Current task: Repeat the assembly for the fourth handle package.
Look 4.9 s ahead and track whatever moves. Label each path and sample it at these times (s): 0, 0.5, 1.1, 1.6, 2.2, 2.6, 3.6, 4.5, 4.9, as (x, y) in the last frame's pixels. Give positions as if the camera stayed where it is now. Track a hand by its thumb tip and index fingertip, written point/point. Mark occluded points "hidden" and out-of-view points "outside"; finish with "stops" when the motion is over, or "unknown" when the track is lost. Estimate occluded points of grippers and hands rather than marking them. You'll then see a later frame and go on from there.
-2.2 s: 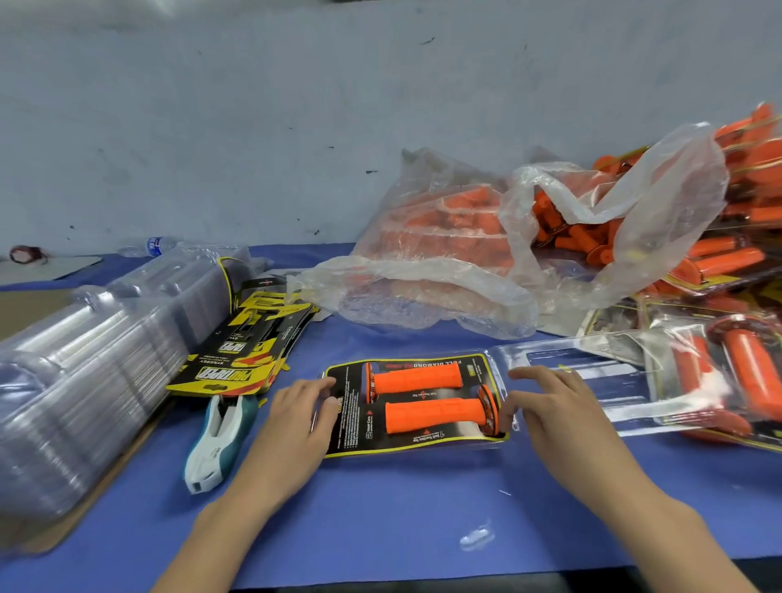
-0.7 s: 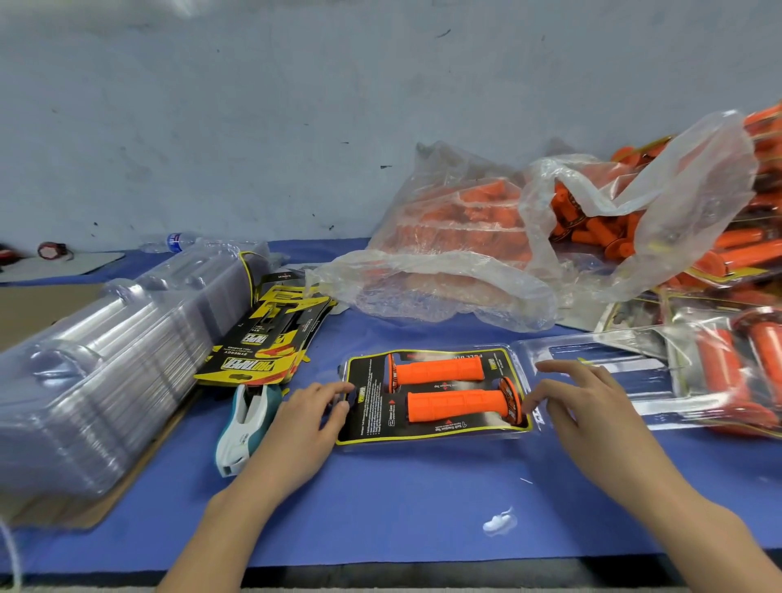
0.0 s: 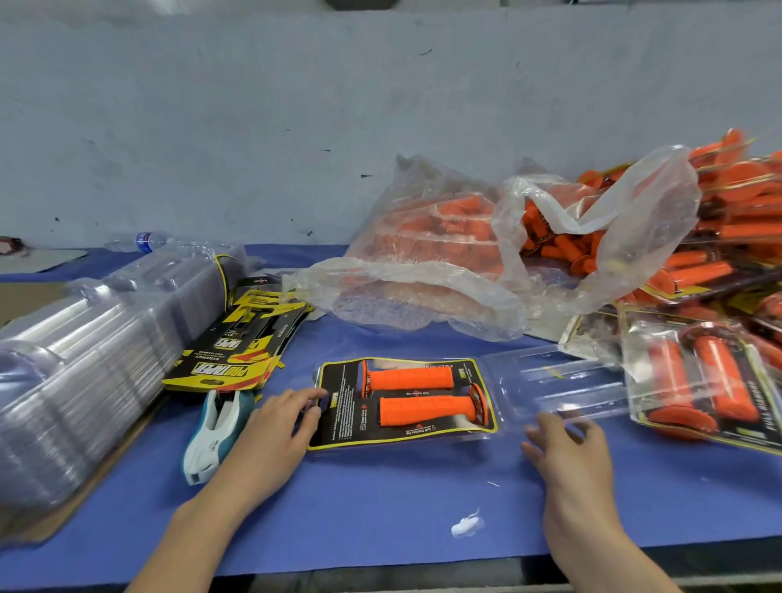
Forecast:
clear blister package with two orange grips: (403, 401) (396, 400) (394, 398) (396, 403) (423, 395) (424, 412) (414, 400) (432, 396) (452, 410)
left hand: (316, 404)/(328, 389) (301, 397)/(314, 382) (439, 449)/(442, 427) (428, 439)/(426, 442) (392, 444)/(392, 452) (338, 457)/(370, 436) (417, 464)/(397, 469) (394, 437)/(397, 439) (375, 446)/(379, 440)
right hand: (542, 415)/(552, 406) (472, 462)/(470, 412) (503, 455)/(464, 426) (496, 435)/(496, 436) (488, 444)/(467, 427) (484, 435)/(472, 431) (432, 470)/(423, 470) (488, 440)/(477, 426) (473, 443)/(467, 450)

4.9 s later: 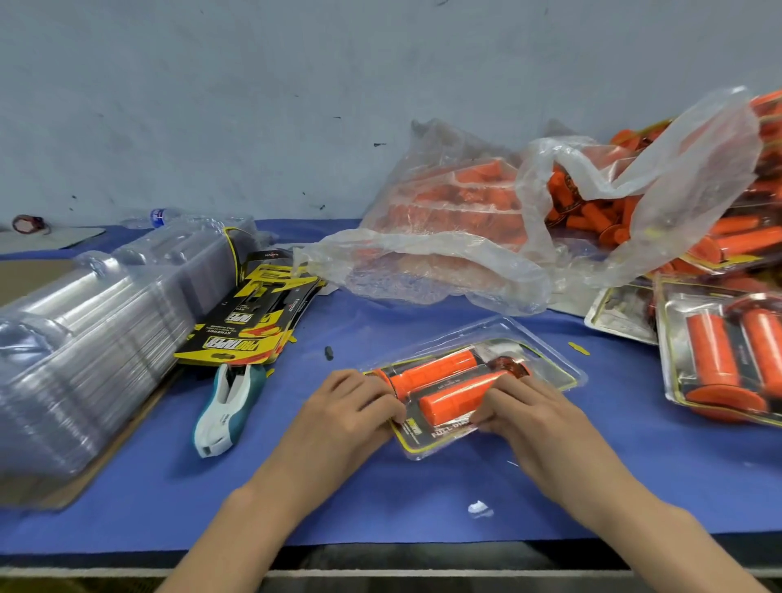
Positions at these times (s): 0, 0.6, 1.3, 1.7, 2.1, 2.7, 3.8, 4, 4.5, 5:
clear blister package with two orange grips: (470, 386) (468, 384) (459, 376) (461, 377) (463, 377) (463, 378) (410, 377) (412, 379) (425, 372) (427, 373)
teal and white stapler: (227, 410) (227, 410) (227, 410) (227, 410) (227, 410) (227, 410) (227, 410) (227, 410) (237, 402) (312, 440)
left hand: (389, 423)/(393, 417) (405, 424)/(404, 421) (423, 422)/(412, 422) (415, 431)/(406, 427) (437, 438)/(424, 438) (444, 451)/(428, 442) (418, 410)/(408, 414) (426, 417)/(416, 422) (279, 370)/(241, 365) (339, 404)/(342, 432)
right hand: (493, 421)/(487, 429) (477, 442)/(473, 441) (458, 436)/(460, 438) (461, 432)/(471, 438) (462, 436)/(461, 437) (456, 457)/(469, 447) (466, 443)/(479, 443) (446, 464)/(449, 418) (463, 440)/(462, 427) (453, 428)/(455, 429)

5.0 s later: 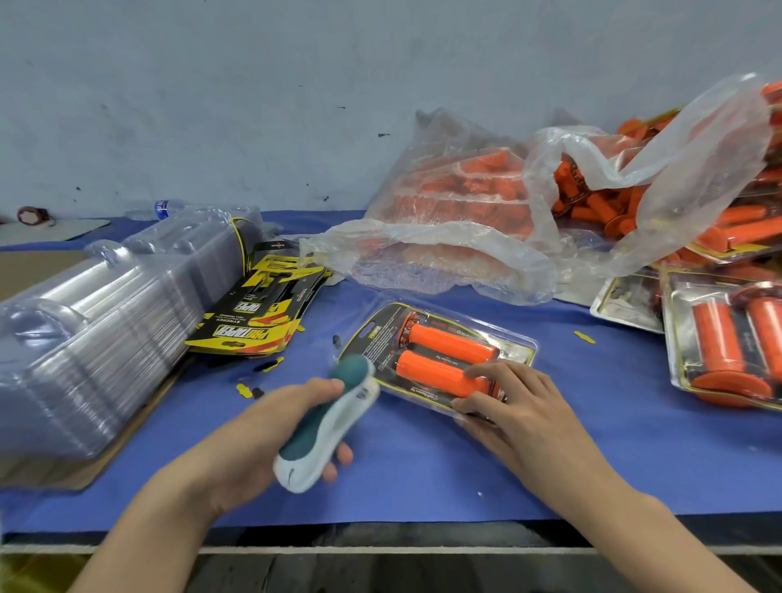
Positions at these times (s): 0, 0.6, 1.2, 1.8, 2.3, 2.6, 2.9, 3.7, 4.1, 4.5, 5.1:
clear blister package with two orange grips: (436, 359) (436, 357) (437, 361) (436, 351) (450, 352) (462, 354) (478, 357) (472, 379) (447, 365) (438, 381) (452, 372)
teal and white stapler: (326, 423) (414, 426) (423, 438) (381, 428) (285, 382) (265, 388) stops
left hand: (351, 389)/(353, 416) (440, 375)/(447, 428) (443, 383)/(452, 437) (412, 382)/(403, 430) (304, 372)/(276, 339) (396, 411)/(419, 386) (447, 410)/(451, 403) (383, 415)/(409, 390) (415, 408)/(420, 396) (412, 415)/(411, 388) (372, 396)/(371, 394)
right hand: (462, 412)/(464, 414) (463, 412)/(463, 413) (458, 425)/(455, 377) (458, 416)/(450, 366) (511, 403)/(500, 397) (530, 405)/(516, 392) (487, 405)/(477, 401) (515, 417)/(486, 389) (505, 438)/(477, 394) (517, 444)/(475, 387) (584, 380)/(562, 344)

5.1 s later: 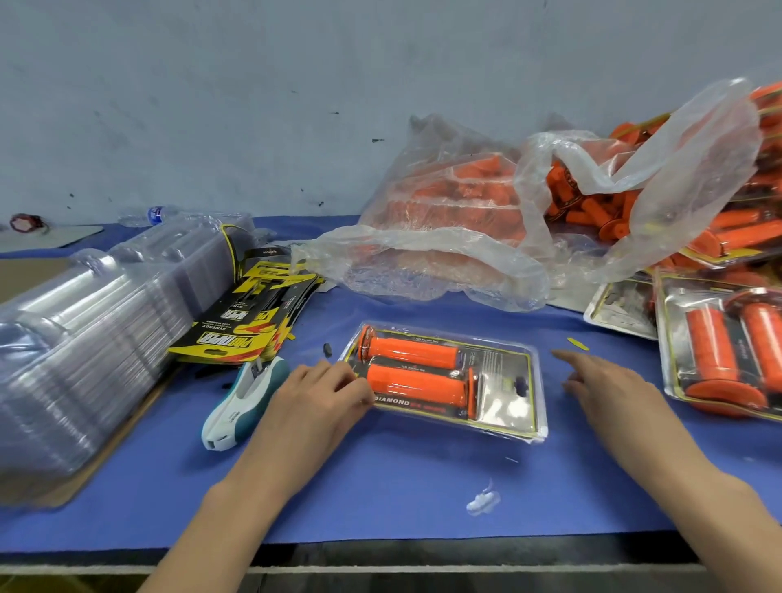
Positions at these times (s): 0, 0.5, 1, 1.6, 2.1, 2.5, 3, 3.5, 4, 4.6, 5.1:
clear blister package with two orange grips: (442, 381) (459, 371) (464, 376) (408, 370) (397, 368) (394, 365) (394, 365) (406, 371) (418, 381) (406, 379) (408, 374)
left hand: (361, 406)/(359, 405) (407, 404)/(400, 407) (391, 418)/(371, 423) (330, 401)/(314, 405) (391, 418)/(401, 410) (391, 409)/(393, 408) (282, 355)/(273, 345) (327, 328)/(319, 357) (347, 321)/(343, 346) (316, 335)/(319, 344) (446, 384)/(443, 355)
right hand: (577, 388)/(554, 351) (435, 426)/(425, 404) (440, 406)/(451, 417) (496, 397)/(500, 402) (484, 408)/(479, 407) (478, 413)/(467, 410) (476, 414)/(464, 415) (468, 447)/(472, 429) (388, 325)/(411, 335) (438, 338)/(477, 350) (447, 335)/(467, 350)

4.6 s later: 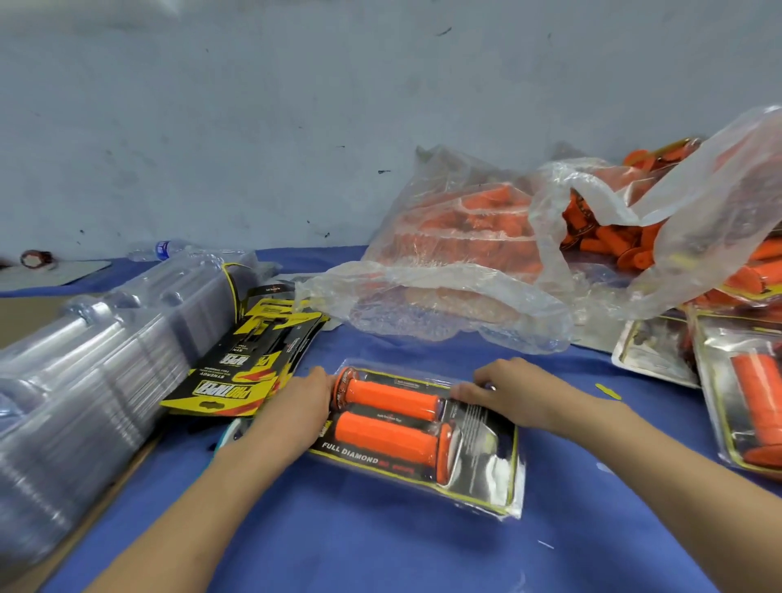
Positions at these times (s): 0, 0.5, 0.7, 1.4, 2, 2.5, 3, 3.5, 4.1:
clear blister package with two orange grips: (418, 434) (421, 430) (416, 425) (425, 415) (430, 415) (448, 407) (454, 414) (432, 411) (430, 412)
teal and white stapler: (235, 438) (235, 438) (235, 438) (235, 438) (235, 438) (235, 438) (235, 438) (235, 438) (232, 463)
left hand: (319, 383)/(322, 395) (466, 457)/(461, 417) (485, 501)/(487, 486) (482, 457)/(479, 470) (411, 458)/(394, 416) (368, 459)/(391, 447) (384, 454)/(391, 453) (366, 445)/(367, 443) (254, 466)/(217, 430)
right hand: (452, 387)/(496, 400) (462, 384)/(486, 402) (463, 384)/(480, 401) (491, 429)/(478, 443) (519, 473)/(522, 479) (544, 480)/(506, 449) (484, 464)/(459, 464) (527, 449)/(533, 464) (516, 467)/(526, 473)

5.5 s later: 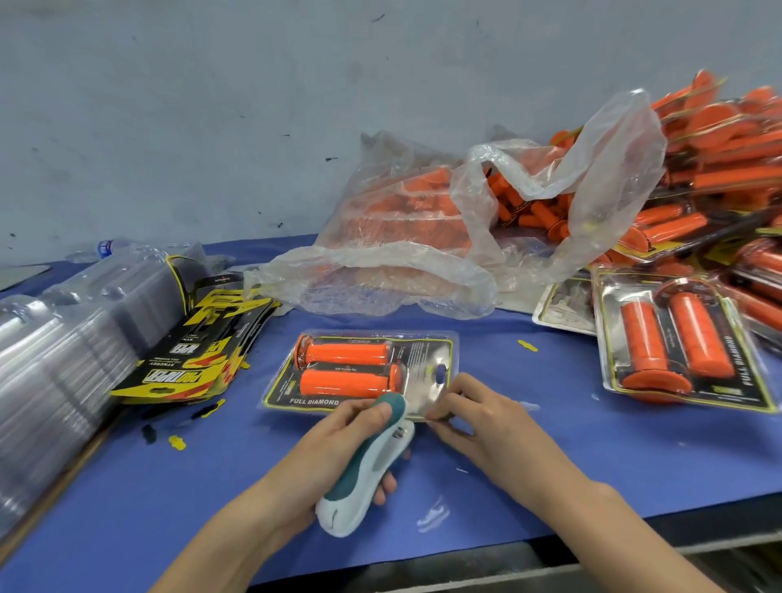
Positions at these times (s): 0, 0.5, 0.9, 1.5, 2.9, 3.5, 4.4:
clear blister package with two orange grips: (364, 373) (346, 382) (348, 381) (348, 382) (375, 396) (382, 395) (419, 364)
teal and white stapler: (365, 465) (377, 467) (372, 444) (374, 452) (204, 433) stops
left hand: (402, 408)/(399, 415) (398, 427)/(397, 446) (387, 405)/(413, 421) (396, 406)/(415, 440) (320, 374)/(326, 392) (380, 327)/(375, 335) (350, 406)/(346, 411)
right hand: (430, 426)/(430, 425) (407, 425)/(412, 426) (406, 425)/(414, 423) (396, 439)/(412, 424) (372, 462)/(383, 462) (449, 377)/(447, 389) (457, 378)/(457, 428)

